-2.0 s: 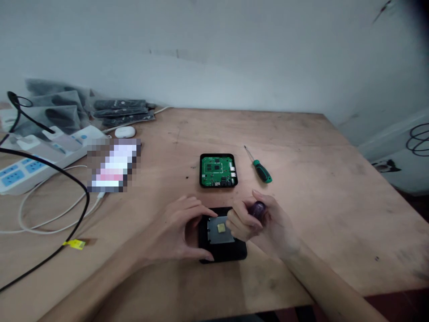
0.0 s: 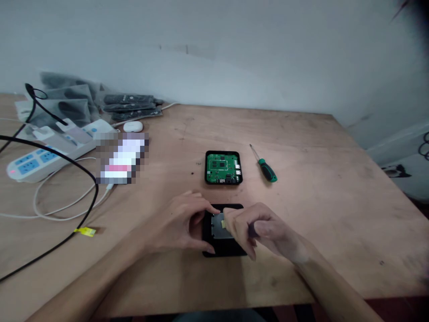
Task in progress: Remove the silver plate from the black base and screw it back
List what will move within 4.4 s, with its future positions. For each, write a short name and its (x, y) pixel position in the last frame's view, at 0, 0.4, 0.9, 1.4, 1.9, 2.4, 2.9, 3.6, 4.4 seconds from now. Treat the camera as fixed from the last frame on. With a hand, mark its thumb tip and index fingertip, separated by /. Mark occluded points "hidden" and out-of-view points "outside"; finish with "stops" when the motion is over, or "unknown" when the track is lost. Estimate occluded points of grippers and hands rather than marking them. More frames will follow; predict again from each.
purple-handled screwdriver: (251, 230) (249, 241) (256, 233) (252, 236) (252, 238) (256, 236) (251, 234) (255, 240) (253, 238)
right hand: (253, 224)/(254, 259) (255, 251)/(248, 250) (250, 212)/(265, 250) (261, 242)/(242, 240) (257, 240)/(248, 243) (249, 218)/(263, 254) (258, 239)/(247, 247) (248, 228)/(257, 262) (263, 249)/(245, 243)

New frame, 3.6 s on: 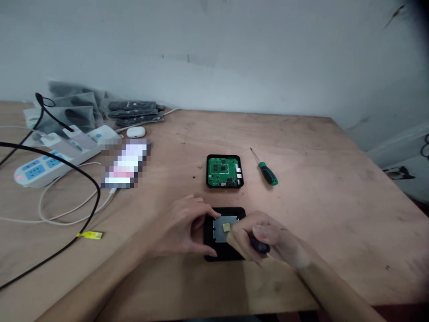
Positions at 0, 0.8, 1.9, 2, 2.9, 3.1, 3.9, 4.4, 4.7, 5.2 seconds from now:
right hand: (250, 232)/(259, 266) (265, 253)/(247, 247) (262, 260)/(248, 249) (261, 254)/(250, 255) (270, 254)/(250, 247) (264, 257)/(247, 244) (269, 246)/(252, 249) (262, 245)/(252, 247) (254, 227)/(264, 263) (266, 245)/(259, 257)

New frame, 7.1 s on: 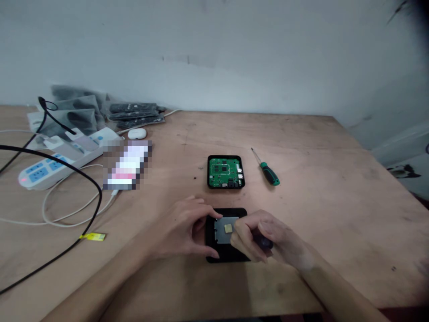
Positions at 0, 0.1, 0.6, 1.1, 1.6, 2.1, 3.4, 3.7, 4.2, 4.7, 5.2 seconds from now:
purple-handled screwdriver: (261, 241) (262, 240) (261, 240) (261, 240) (263, 238) (260, 242) (265, 243) (264, 236) (264, 229) (265, 221) (261, 233)
right hand: (258, 224)/(262, 260) (260, 222)/(265, 258) (276, 249)/(251, 245) (261, 238)/(258, 253) (267, 235)/(264, 260) (274, 249)/(252, 246) (257, 227)/(268, 265) (271, 224)/(270, 253) (260, 213)/(264, 245) (271, 216)/(269, 237) (270, 242)/(256, 235)

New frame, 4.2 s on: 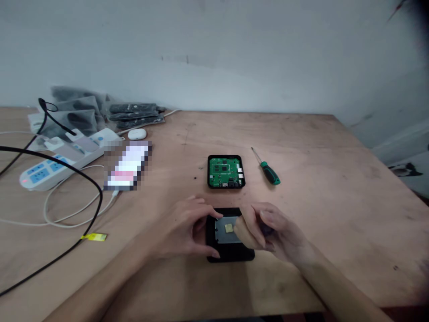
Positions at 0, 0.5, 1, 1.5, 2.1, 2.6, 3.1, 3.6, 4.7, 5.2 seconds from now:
right hand: (261, 213)/(264, 245) (271, 215)/(270, 237) (270, 242)/(257, 235) (261, 209)/(274, 251) (268, 232)/(259, 231) (262, 205)/(269, 254) (268, 234)/(257, 233) (266, 226)/(260, 245) (268, 233)/(256, 240) (263, 224)/(266, 253)

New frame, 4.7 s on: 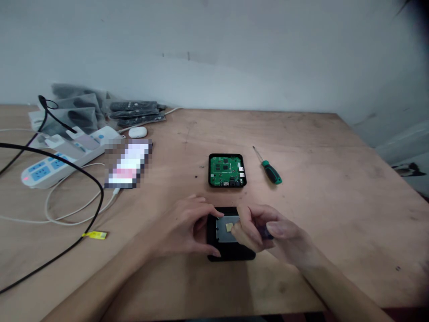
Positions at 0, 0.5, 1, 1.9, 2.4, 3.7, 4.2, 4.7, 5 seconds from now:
right hand: (270, 233)/(258, 240) (265, 223)/(268, 253) (276, 233)/(262, 245) (261, 218)/(268, 254) (272, 230)/(260, 238) (268, 228)/(261, 236) (268, 225)/(260, 238) (264, 223)/(263, 248) (262, 218)/(264, 251)

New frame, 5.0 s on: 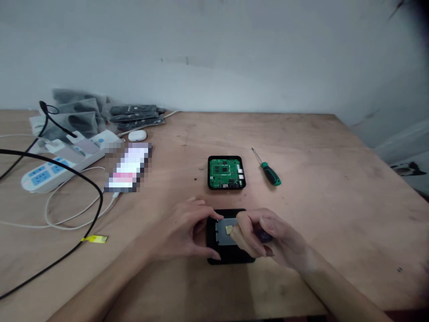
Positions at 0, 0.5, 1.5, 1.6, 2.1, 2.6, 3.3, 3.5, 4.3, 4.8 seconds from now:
right hand: (261, 220)/(263, 254) (269, 227)/(269, 257) (267, 226)/(264, 258) (271, 244)/(257, 254) (272, 253)/(252, 243) (257, 225)/(260, 257) (261, 233)/(256, 251) (257, 218)/(264, 260) (265, 238)/(255, 247) (263, 217)/(260, 252)

